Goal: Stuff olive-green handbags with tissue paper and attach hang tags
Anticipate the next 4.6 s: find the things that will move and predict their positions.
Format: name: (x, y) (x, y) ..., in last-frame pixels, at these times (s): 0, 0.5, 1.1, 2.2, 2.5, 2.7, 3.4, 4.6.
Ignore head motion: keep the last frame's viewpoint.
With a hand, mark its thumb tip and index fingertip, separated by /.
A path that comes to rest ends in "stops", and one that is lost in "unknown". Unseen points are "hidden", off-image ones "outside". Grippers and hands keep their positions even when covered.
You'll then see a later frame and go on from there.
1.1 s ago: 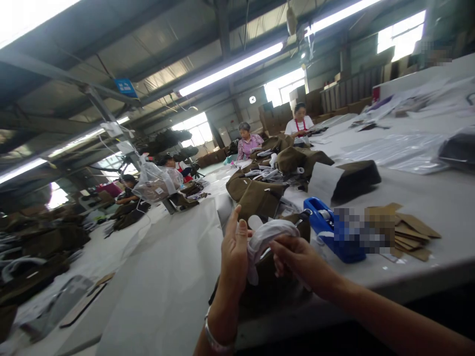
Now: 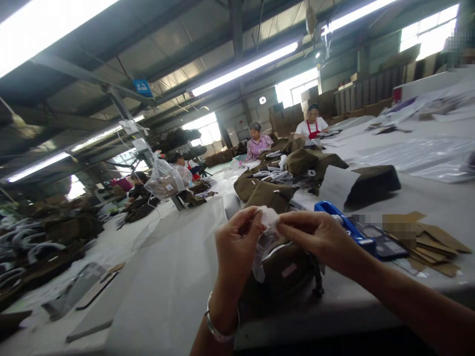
olive-green handbag with wrapped handle: (281, 272) (281, 269) (280, 267) (271, 250) stops
white serrated plastic strip: (269, 219) (271, 218) (266, 222) (280, 241) stops
left hand: (263, 215)/(263, 211) (267, 229)/(272, 218) (263, 214)/(252, 203) (293, 265)/(305, 259) (329, 287)/(332, 260) (356, 305)/(362, 298) (309, 266)/(306, 253) (309, 256)/(303, 251)
right hand: (275, 230)/(270, 233) (270, 223)/(266, 229) (278, 223)/(270, 226) (336, 261)/(337, 265) (340, 268)/(340, 272) (369, 275)/(369, 288) (337, 257)/(329, 257) (331, 248)/(322, 247)

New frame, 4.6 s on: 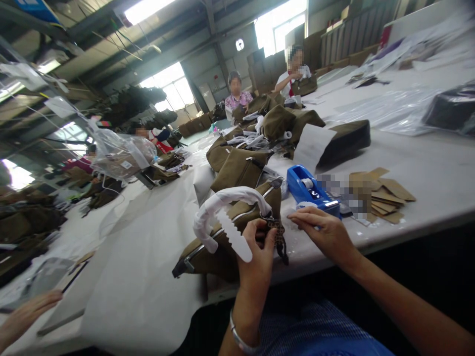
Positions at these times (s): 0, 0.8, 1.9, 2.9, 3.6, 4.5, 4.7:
olive-green handbag with wrapped handle: (229, 237) (226, 234) (226, 234) (226, 232) (222, 237) (214, 240) (213, 240)
left hand: (273, 229)/(268, 225) (261, 222)/(267, 213) (262, 223)/(266, 215) (262, 222)/(266, 216) (269, 219)/(273, 217) (276, 224)/(280, 222) (276, 224)/(277, 217)
right hand: (295, 219)/(288, 218) (294, 208)/(284, 206) (291, 208)/(283, 206) (282, 212)/(273, 212) (308, 213)/(302, 216) (289, 215)/(287, 215) (287, 217)/(285, 215)

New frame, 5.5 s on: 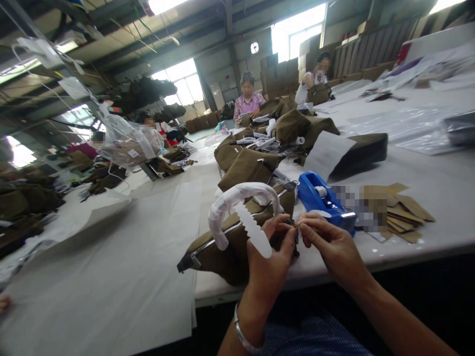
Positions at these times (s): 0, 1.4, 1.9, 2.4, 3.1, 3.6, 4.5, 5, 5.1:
olive-green handbag with wrapped handle: (235, 241) (238, 241) (239, 234) (237, 242) (242, 248) (239, 244) (239, 242) stops
white tissue paper sheet: (327, 153) (327, 153) (319, 152) (318, 192) (315, 279) (310, 257) (309, 252) (313, 263) (315, 265)
left hand: (295, 231)/(290, 218) (289, 234)/(276, 224) (289, 232)/(278, 227) (293, 235)/(288, 239) (297, 237)/(303, 254) (296, 246)/(303, 263) (297, 246)/(290, 241) (294, 245)/(289, 239) (294, 244)/(289, 239)
right hand: (299, 229)/(295, 229) (294, 251)/(291, 229) (332, 144)/(334, 149) unknown

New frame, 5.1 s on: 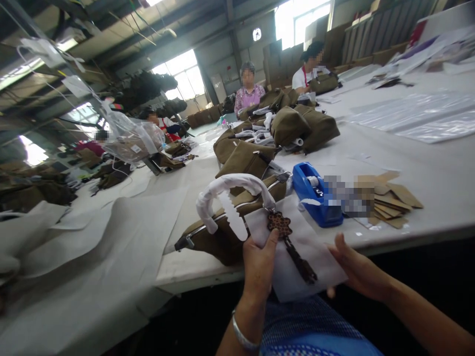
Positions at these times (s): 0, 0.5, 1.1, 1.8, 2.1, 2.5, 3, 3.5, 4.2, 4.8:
white tissue paper sheet: (298, 247) (302, 254) (287, 257) (275, 256) (274, 257) (273, 251) (268, 243) (271, 271) (263, 252) (262, 248)
left hand: (277, 227)/(275, 224) (278, 229)/(276, 225) (280, 232)/(276, 223) (272, 234)/(272, 224) (266, 235)/(260, 221) (269, 237)/(253, 219) (270, 242)/(272, 234) (257, 246)/(262, 241) (273, 234)/(276, 244) (272, 233)/(275, 241)
right hand: (330, 230)/(298, 251) (294, 236)/(282, 222) (289, 238)/(281, 213) (277, 230)/(281, 238) (271, 228)/(285, 240) (272, 228)/(284, 241) (274, 229)/(278, 241) (273, 223)/(281, 239) (323, 190)/(325, 193) (341, 211)/(340, 213)

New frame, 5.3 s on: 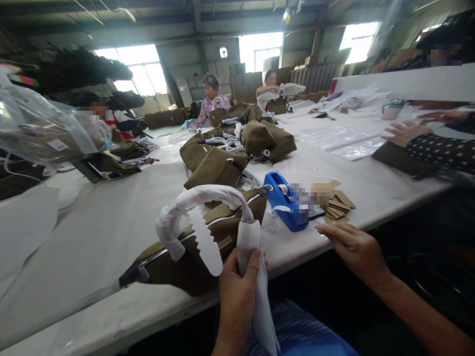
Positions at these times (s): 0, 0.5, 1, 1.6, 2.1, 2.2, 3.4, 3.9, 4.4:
left hand: (260, 248)/(260, 255) (261, 251)/(260, 256) (258, 254)/(259, 256) (261, 248)/(262, 251) (267, 246)/(262, 252) (267, 246)/(262, 252) (259, 290)/(253, 278) (258, 289)/(254, 277) (265, 295)/(260, 283)
right hand: (327, 234)/(316, 230) (254, 242)/(265, 254) (267, 226)/(280, 241) (273, 282)/(262, 269) (273, 310)/(264, 300) (274, 302)/(265, 298) (311, 209)/(308, 210) (299, 254)/(298, 259) (259, 288)/(274, 291)

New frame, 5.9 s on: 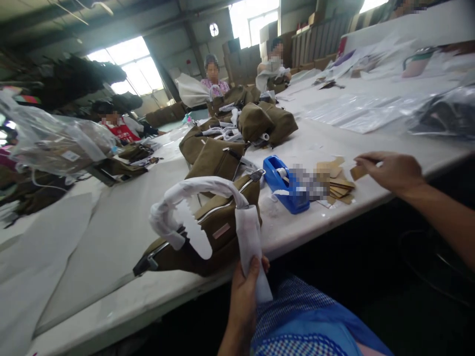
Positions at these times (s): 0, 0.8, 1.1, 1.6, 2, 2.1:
white tissue paper sheet: (252, 249) (250, 233) (252, 244) stops
brown kraft paper piece: (361, 170) (346, 163) (328, 201) (284, 297) (273, 337) (269, 333)
left hand: (257, 256)/(263, 261) (270, 260)/(260, 239) (293, 262)/(299, 252) (256, 301)/(267, 289) (209, 309)/(225, 328) (185, 295)/(205, 308)
right hand: (355, 162)/(357, 160) (338, 156)/(334, 160) (315, 233)/(315, 242) (264, 271)/(266, 279) (234, 304)/(243, 310) (231, 279)/(234, 282)

